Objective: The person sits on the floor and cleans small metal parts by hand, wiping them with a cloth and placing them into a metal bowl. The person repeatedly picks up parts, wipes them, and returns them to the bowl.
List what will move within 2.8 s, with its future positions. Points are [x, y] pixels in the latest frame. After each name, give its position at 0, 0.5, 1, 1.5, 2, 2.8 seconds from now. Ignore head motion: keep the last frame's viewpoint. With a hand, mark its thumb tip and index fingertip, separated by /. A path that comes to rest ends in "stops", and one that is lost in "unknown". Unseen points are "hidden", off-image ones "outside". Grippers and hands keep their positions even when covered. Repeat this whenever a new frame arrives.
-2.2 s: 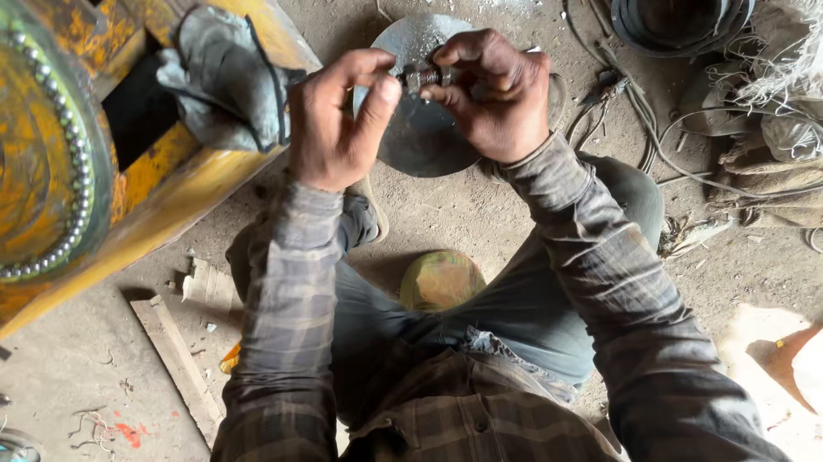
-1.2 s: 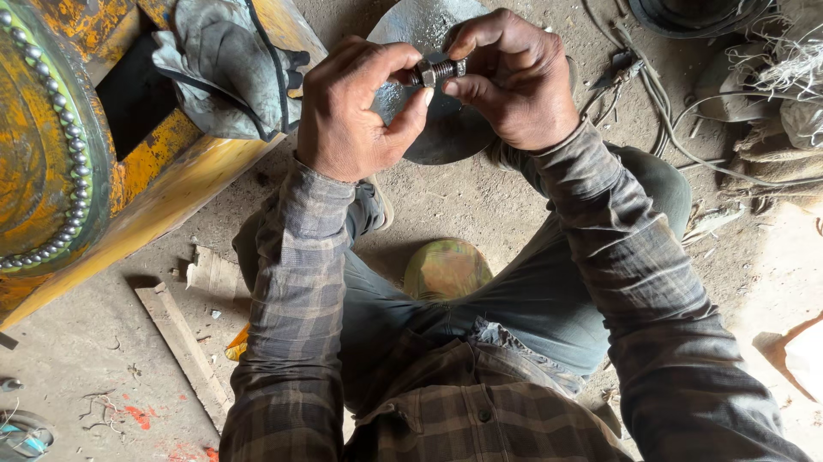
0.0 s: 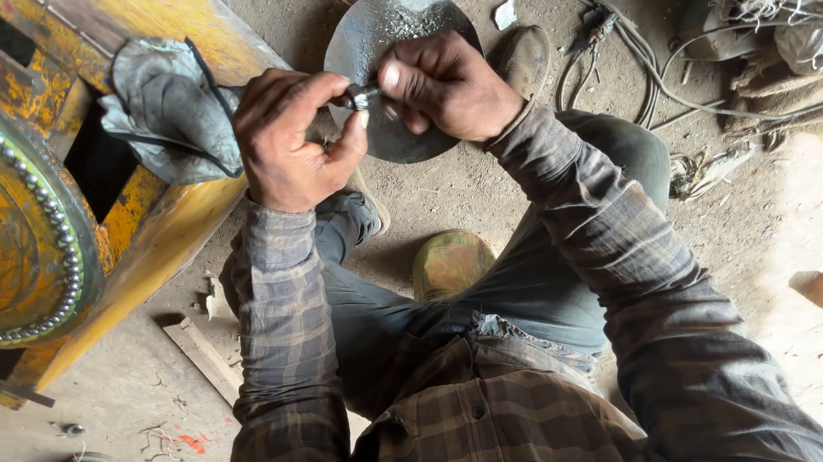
steel bolt with hex nut: [364, 96] [358, 89] [356, 94] [367, 101] [370, 98] [448, 95]
left hand: [356, 111]/[337, 83] [347, 111]/[328, 81] [348, 115]/[329, 87] [347, 122]/[337, 104] [350, 126]/[339, 107] [213, 140]/[181, 99]
right hand: [385, 79]/[374, 88] [385, 86]/[377, 92] [384, 79]/[371, 85] [408, 89]/[400, 99] [407, 96]/[395, 89] [461, 100]/[447, 82]

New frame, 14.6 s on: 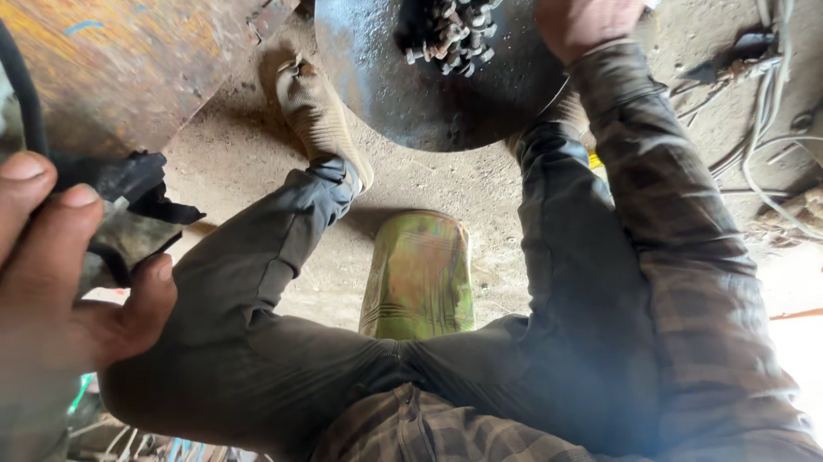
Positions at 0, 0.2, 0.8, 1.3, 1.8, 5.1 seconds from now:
round metal bowl: hidden hidden [445, 32] [445, 27] [481, 27] [450, 87]
left hand: [153, 274]/[100, 220] [150, 264]/[86, 207] [159, 256]/[96, 193] [169, 261]/[109, 193] [163, 245]/[81, 155] [203, 266]/[163, 209]

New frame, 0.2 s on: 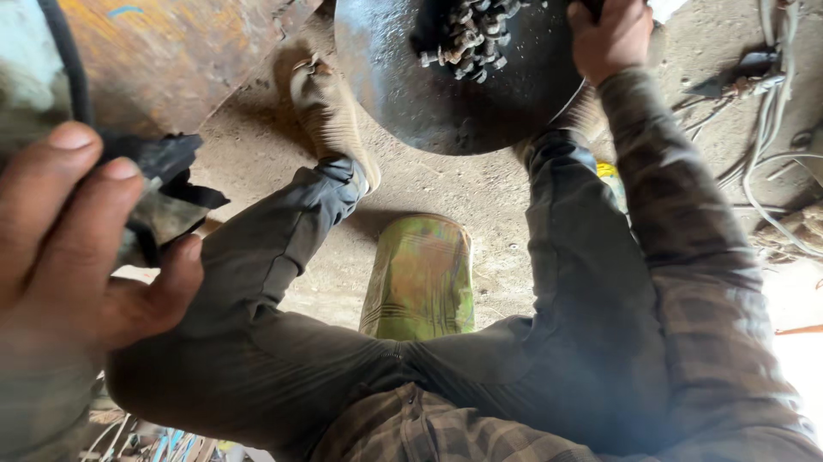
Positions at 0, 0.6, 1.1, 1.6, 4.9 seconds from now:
round metal bowl: hidden [461, 37] [462, 32] [498, 34] [465, 91]
left hand: [168, 249]/[112, 188] [180, 241]/[125, 174] [189, 246]/[137, 175] [185, 230]/[115, 135] [212, 258]/[177, 199]

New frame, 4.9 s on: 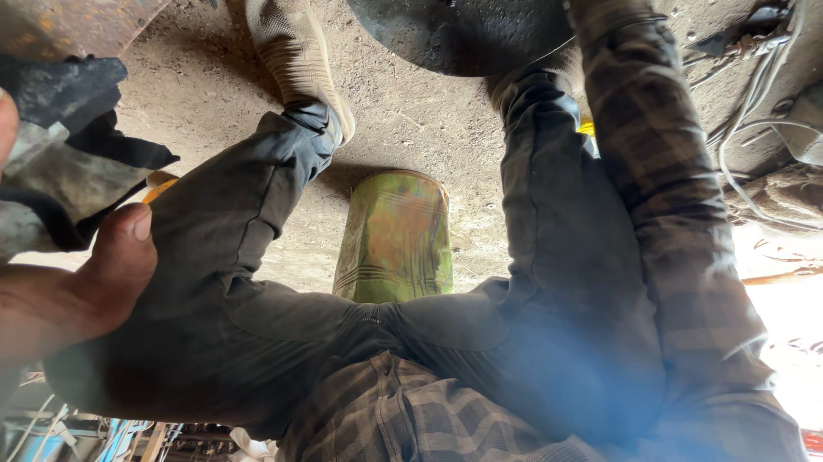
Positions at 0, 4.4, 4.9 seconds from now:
left hand: [161, 218]/[106, 145] [107, 204]/[56, 90] [0, 195]/outside

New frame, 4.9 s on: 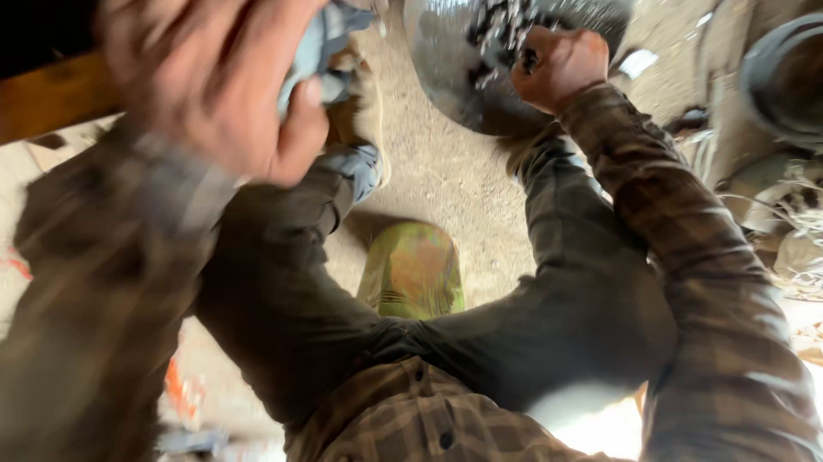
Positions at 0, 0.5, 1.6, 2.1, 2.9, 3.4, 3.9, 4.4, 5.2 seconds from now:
grey cloth with dark trim: [321, 51] [321, 51] [192, 269] [280, 370] [401, 261] [397, 184] [451, 154] [395, 168] [359, 175]
small dark metal fasteners: [529, 59] [672, 72] [539, 139] [571, 175] hidden hidden hidden hidden hidden
right hand: [520, 44]/[533, 41] [634, 84]/[634, 49] [536, 146]/[538, 122] [591, 178]/[593, 157] [551, 205]/[628, 176] [513, 202]/[497, 185] [621, 129]/[592, 141] [407, 251]/[382, 188] [409, 218]/[446, 179]

